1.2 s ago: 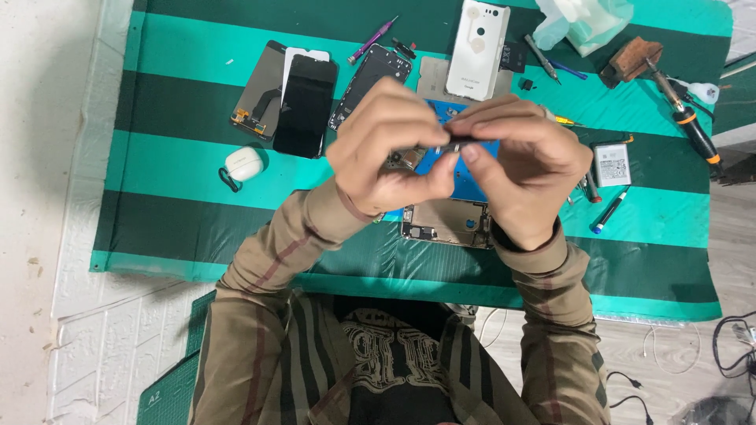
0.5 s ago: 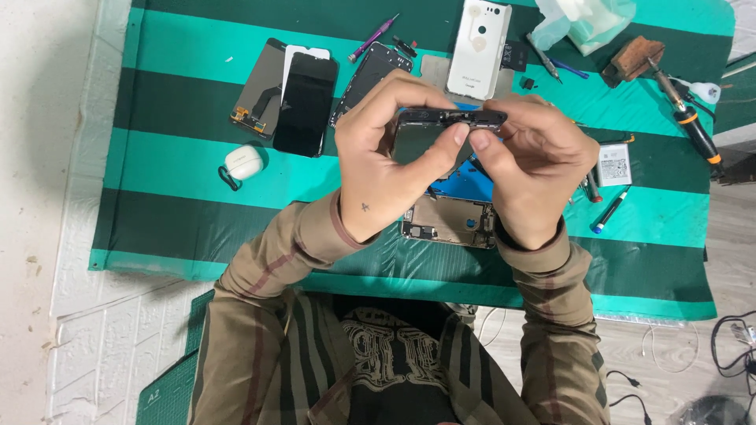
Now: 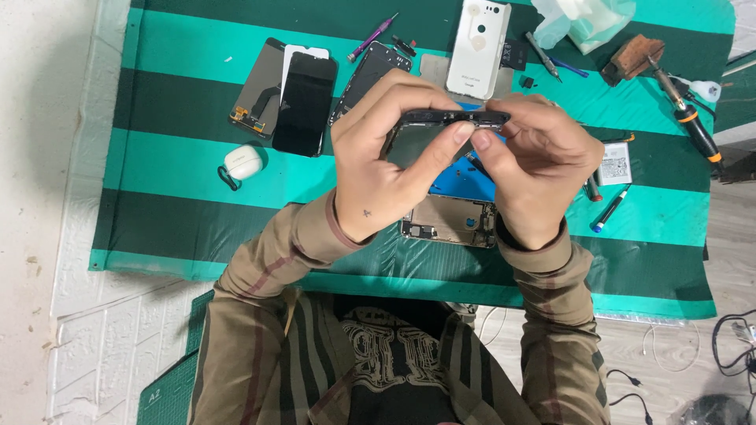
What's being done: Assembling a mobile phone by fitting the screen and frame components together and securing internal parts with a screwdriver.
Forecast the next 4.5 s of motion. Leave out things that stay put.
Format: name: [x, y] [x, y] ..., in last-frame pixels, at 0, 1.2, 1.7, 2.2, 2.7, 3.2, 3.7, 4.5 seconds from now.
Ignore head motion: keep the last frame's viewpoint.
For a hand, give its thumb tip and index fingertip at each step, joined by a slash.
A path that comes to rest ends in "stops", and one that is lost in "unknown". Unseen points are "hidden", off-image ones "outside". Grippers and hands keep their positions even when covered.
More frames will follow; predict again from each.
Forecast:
black phone screen assembly: [439, 142] [453, 146] [451, 147] [454, 153] [459, 152] [455, 145] [453, 148] [453, 141]
left hand: [462, 124]/[451, 110] [463, 134]/[466, 106] [464, 132]/[467, 105] [464, 134]/[464, 114] [475, 143]/[473, 109] [451, 112]/[467, 92] [462, 118]/[470, 103] [466, 113]/[470, 91]
right hand: [478, 128]/[492, 109] [493, 129]/[489, 123] [488, 129]/[490, 122] [492, 138]/[488, 130] [497, 137]/[497, 126] [492, 121]/[493, 109] [490, 122]/[492, 115] [487, 115]/[491, 108]

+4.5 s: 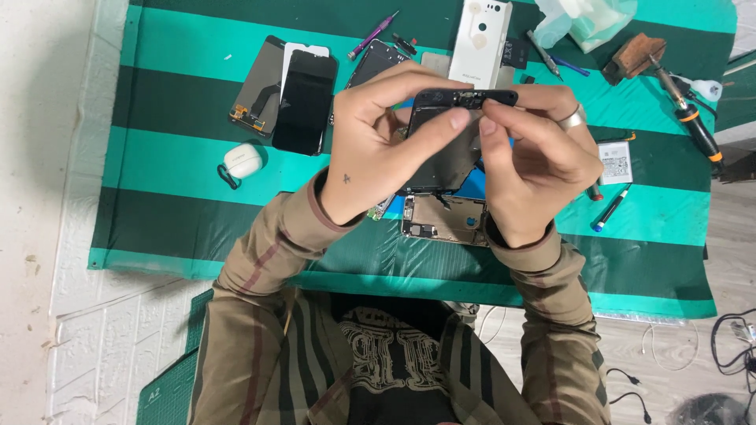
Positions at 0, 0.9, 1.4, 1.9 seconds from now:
black phone screen assembly: [454, 141] [456, 109] [459, 124] [448, 138]
left hand: [467, 112]/[471, 90] [471, 143]/[476, 138] [475, 143]/[473, 125] [460, 118]/[469, 93]
right hand: [489, 114]/[492, 107] [499, 143]/[535, 129] [495, 131]/[517, 123] [488, 121]/[528, 95]

